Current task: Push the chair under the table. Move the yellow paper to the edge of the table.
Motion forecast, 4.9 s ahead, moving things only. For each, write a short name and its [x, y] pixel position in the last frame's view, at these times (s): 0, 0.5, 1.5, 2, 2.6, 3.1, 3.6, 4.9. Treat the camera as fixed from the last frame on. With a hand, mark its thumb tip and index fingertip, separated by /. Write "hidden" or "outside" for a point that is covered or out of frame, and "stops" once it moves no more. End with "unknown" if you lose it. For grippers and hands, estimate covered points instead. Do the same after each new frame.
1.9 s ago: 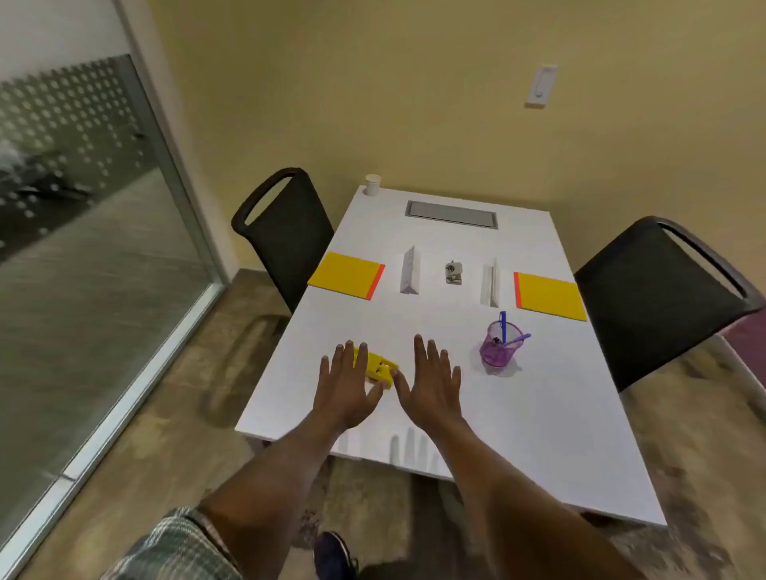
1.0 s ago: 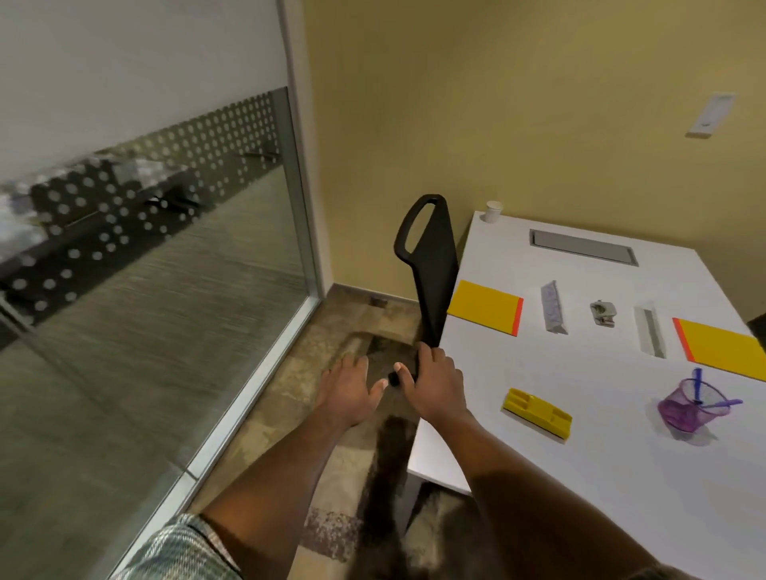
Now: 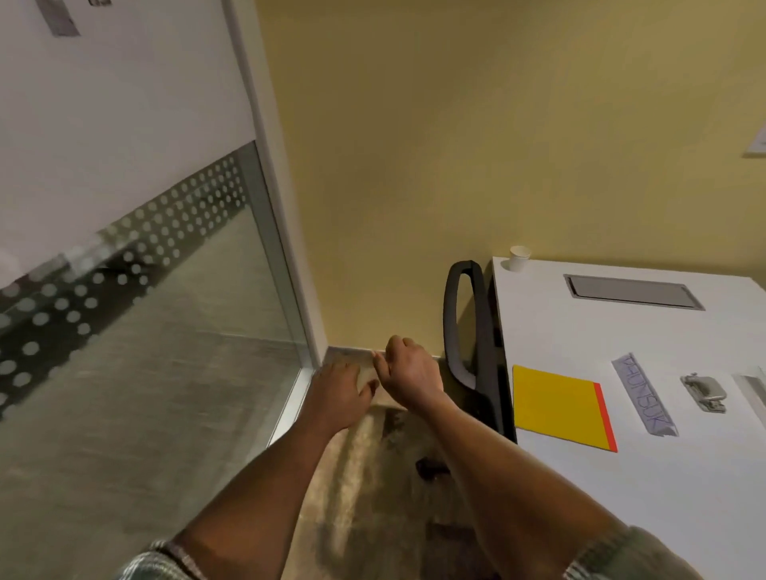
yellow notepad with red binding: [563, 408] [563, 408] [563, 408] [554, 393] [553, 319] [567, 270] [569, 266] [551, 249]
left hand: [375, 377]/[363, 372] [436, 294]/[426, 295] [536, 369]/[541, 361] [540, 371]/[537, 368] [537, 306]/[544, 311] [549, 271]/[553, 275] [553, 274]/[552, 275] [578, 365]/[597, 364]
right hand: [376, 346]/[392, 354] [440, 276]/[451, 286] [557, 389]/[585, 419] [555, 394]/[568, 430] [554, 336]/[558, 357] [561, 298]/[569, 301] [561, 296]/[570, 303] [575, 375]/[592, 403]

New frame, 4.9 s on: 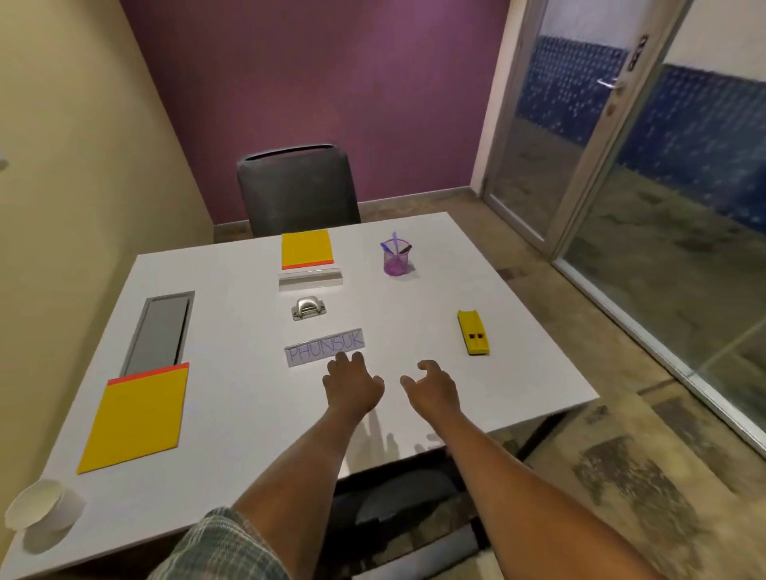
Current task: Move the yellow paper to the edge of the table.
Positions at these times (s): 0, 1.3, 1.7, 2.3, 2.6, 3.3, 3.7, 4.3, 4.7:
left hand: [374, 378]/[358, 363] [605, 294]/[585, 287] [588, 259]/[567, 258] [571, 221]/[550, 228] [537, 206]/[519, 216] [450, 174]/[441, 185] [411, 160]/[404, 173] [347, 156]/[346, 170] [308, 169]/[311, 184]
right hand: [402, 376]/[418, 366] [624, 285]/[629, 280] [607, 249]/[608, 246] [588, 211]/[584, 211] [551, 197]/[547, 198] [458, 162]/[455, 163] [417, 144]/[411, 146] [350, 131]/[340, 132] [306, 139]/[295, 142]

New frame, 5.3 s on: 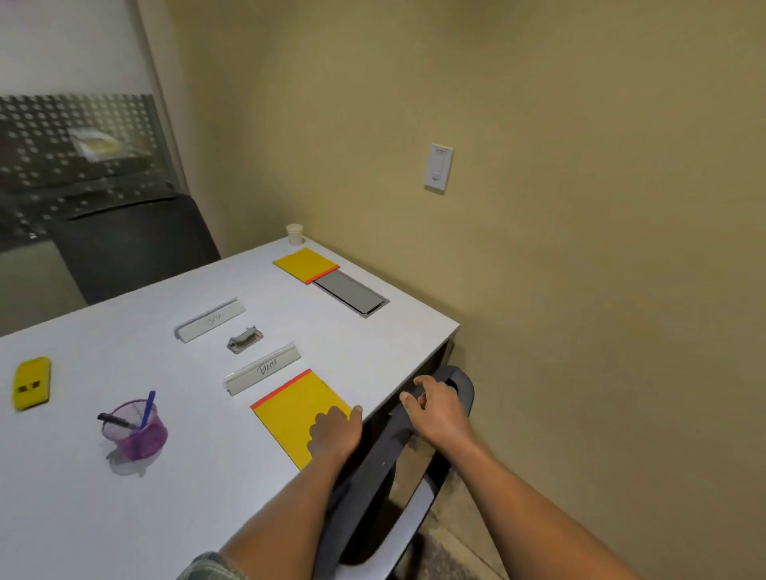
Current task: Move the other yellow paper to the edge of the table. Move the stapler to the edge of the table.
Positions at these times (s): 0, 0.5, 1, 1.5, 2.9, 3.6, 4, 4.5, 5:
yellow notepad with red binding: [302, 415] [302, 415] [302, 415] [313, 408] [385, 312] stops
left hand: [356, 407]/[340, 419] [344, 390]/[328, 410] [311, 393]/[293, 415] [310, 416]/[291, 439] [377, 327]/[373, 325] [359, 336]/[352, 339] [322, 365]/[310, 383] [304, 377]/[276, 385] [304, 377]/[275, 384]
right hand: [404, 388]/[417, 375] [406, 351]/[408, 344] [364, 349]/[363, 345] [344, 390]/[343, 378] [405, 302]/[401, 303] [383, 300]/[385, 293] [339, 321]/[333, 316] [284, 335]/[275, 325] [255, 334]/[250, 332]

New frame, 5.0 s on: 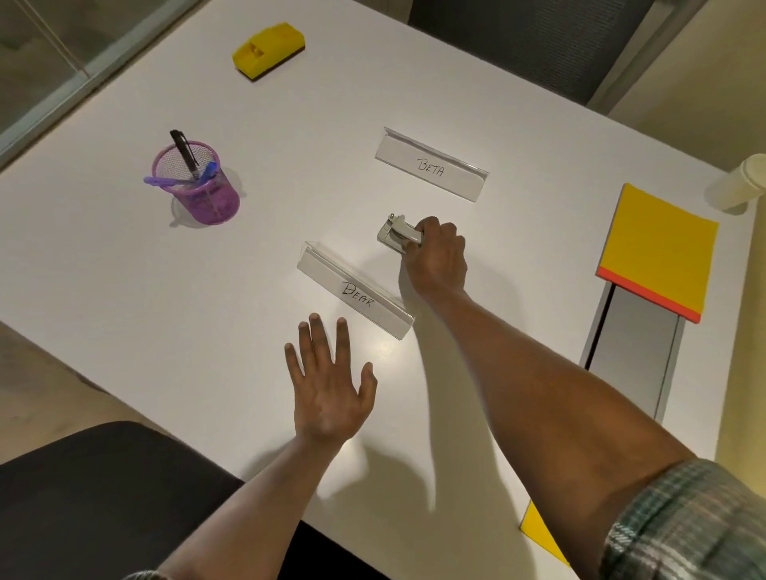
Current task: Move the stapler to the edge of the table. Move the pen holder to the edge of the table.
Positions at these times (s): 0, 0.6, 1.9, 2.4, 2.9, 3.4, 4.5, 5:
small grey metal stapler / hole punch: [403, 234] [489, 288] [697, 391] stops
purple mesh pen holder with pens: [197, 184] [197, 184] [197, 184] [197, 184] [197, 184] [197, 184] [203, 209] [374, 235]
left hand: [362, 364]/[334, 323] [366, 371]/[344, 333] [440, 414]/[432, 369] [439, 414]/[433, 368] [426, 419]/[424, 373] [304, 382]/[284, 329] [299, 380]/[276, 327] [308, 392]/[301, 357]
right hand: [417, 245]/[421, 236] [508, 299]/[483, 297] [675, 385]/[732, 407] [562, 446]/[619, 430] [548, 440]/[599, 425] [343, 323]/[379, 285] [196, 224]/[204, 215] [396, 275]/[400, 268]

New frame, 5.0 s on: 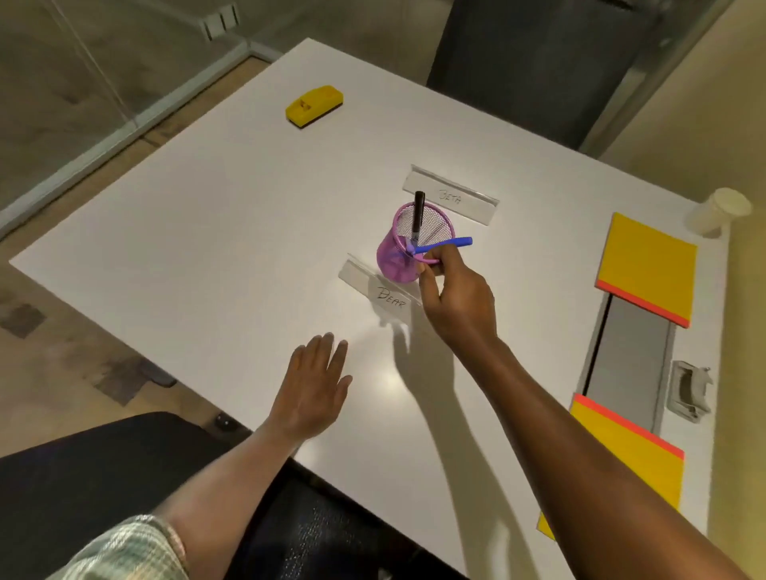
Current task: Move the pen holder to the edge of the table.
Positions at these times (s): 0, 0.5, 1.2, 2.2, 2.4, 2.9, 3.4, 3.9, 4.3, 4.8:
purple mesh pen holder with pens: [414, 243] [634, 351] [648, 375] [656, 374] stops
left hand: [351, 380]/[342, 352] [488, 434]/[477, 393] [515, 444]/[495, 391] [447, 484]/[417, 407] [331, 531]/[301, 428] outside outside outside outside outside
right hand: [437, 270]/[439, 266] [657, 377]/[654, 366] [666, 417]/[698, 390] [522, 478]/[551, 438] [380, 518]/[426, 457] outside outside outside outside outside

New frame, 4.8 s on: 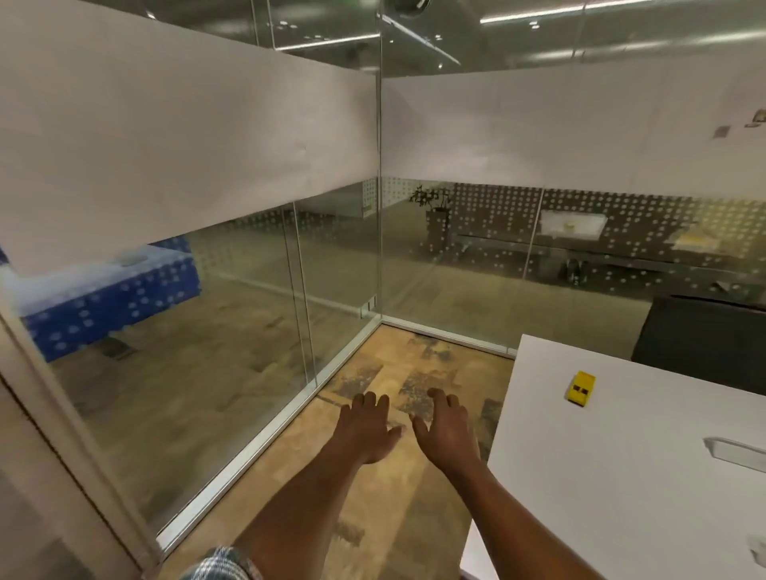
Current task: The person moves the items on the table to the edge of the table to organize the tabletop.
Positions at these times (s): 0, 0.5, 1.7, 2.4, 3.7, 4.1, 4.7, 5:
left hand: [401, 425]/[383, 398] [387, 372]/[377, 353] [428, 285]/[428, 277] [479, 270]/[481, 266] [588, 261]/[597, 262] [654, 264]/[667, 264] [746, 293]/outside [760, 311]/outside
right hand: [412, 412]/[427, 391] [394, 363]/[410, 350] [434, 277]/[448, 274] [484, 265]/[496, 265] [593, 252]/[608, 256] [660, 256]/[677, 260] [749, 288]/outside [757, 307]/outside

